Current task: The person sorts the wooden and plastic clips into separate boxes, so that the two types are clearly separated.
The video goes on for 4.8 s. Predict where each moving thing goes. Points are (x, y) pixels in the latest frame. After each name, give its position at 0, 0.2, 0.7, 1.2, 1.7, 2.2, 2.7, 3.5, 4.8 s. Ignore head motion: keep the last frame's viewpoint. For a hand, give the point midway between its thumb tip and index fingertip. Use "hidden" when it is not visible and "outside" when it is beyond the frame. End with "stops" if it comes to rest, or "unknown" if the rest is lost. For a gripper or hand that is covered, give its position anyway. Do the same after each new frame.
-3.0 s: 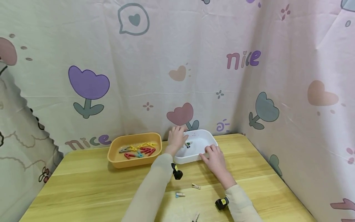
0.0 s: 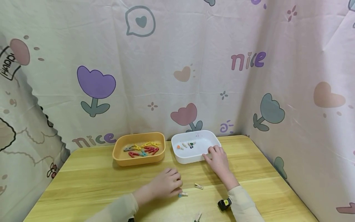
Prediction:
wooden clip with blue decoration: (183, 195) (183, 195) (184, 195) (184, 194) (184, 188) (184, 179) (184, 169) (186, 154) (194, 140)
left hand: (177, 191) (177, 193) (177, 195) (177, 194) (178, 189) (178, 181) (177, 171) (179, 155) (189, 141)

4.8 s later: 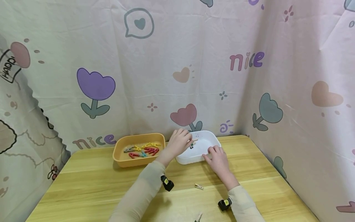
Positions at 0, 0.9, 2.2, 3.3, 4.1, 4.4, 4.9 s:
wooden clip with blue decoration: (194, 141) (198, 134) (199, 137) (194, 150) stops
left hand: (188, 142) (193, 136) (194, 138) (191, 141) (186, 151) (187, 158) (189, 169)

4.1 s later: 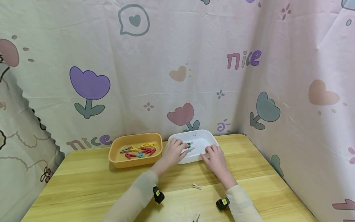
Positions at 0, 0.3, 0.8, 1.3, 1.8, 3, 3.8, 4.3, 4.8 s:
wooden clip with yellow decoration: (196, 186) (196, 186) (196, 186) (196, 186) (198, 187) (196, 187) (191, 179) (186, 167) (182, 159)
left hand: (184, 151) (184, 158) (186, 169) (189, 181) (190, 187) (191, 190) (185, 181) (180, 169) (177, 161)

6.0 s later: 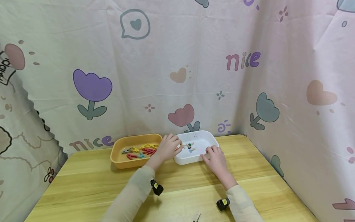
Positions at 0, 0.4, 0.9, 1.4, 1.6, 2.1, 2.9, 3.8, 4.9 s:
wooden clip with yellow decoration: (183, 146) (185, 144) (189, 140) (193, 136) (195, 136) (198, 135) (198, 134) (196, 147) (196, 147)
left hand: (179, 147) (180, 145) (185, 141) (189, 138) (190, 137) (193, 137) (193, 136) (190, 135) (187, 152)

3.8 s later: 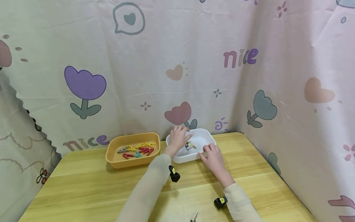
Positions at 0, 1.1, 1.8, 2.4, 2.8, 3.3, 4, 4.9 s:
wooden clip with green decoration: (195, 218) (195, 218) (195, 218) (195, 218) (195, 218) (195, 218) (195, 217) (194, 200)
left hand: (187, 134) (184, 151) (187, 172) (190, 193) (193, 205) (194, 217) (192, 214) (188, 195)

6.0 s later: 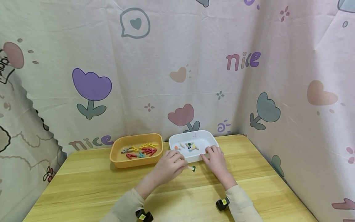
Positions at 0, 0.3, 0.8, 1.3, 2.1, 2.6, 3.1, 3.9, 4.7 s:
wooden clip with green decoration: (191, 168) (189, 161) (187, 149) (185, 142) (184, 139) (184, 142) (184, 143) (181, 150) (180, 150)
left hand: (183, 168) (182, 162) (180, 152) (178, 145) (177, 143) (178, 145) (178, 146) (176, 146) (172, 149)

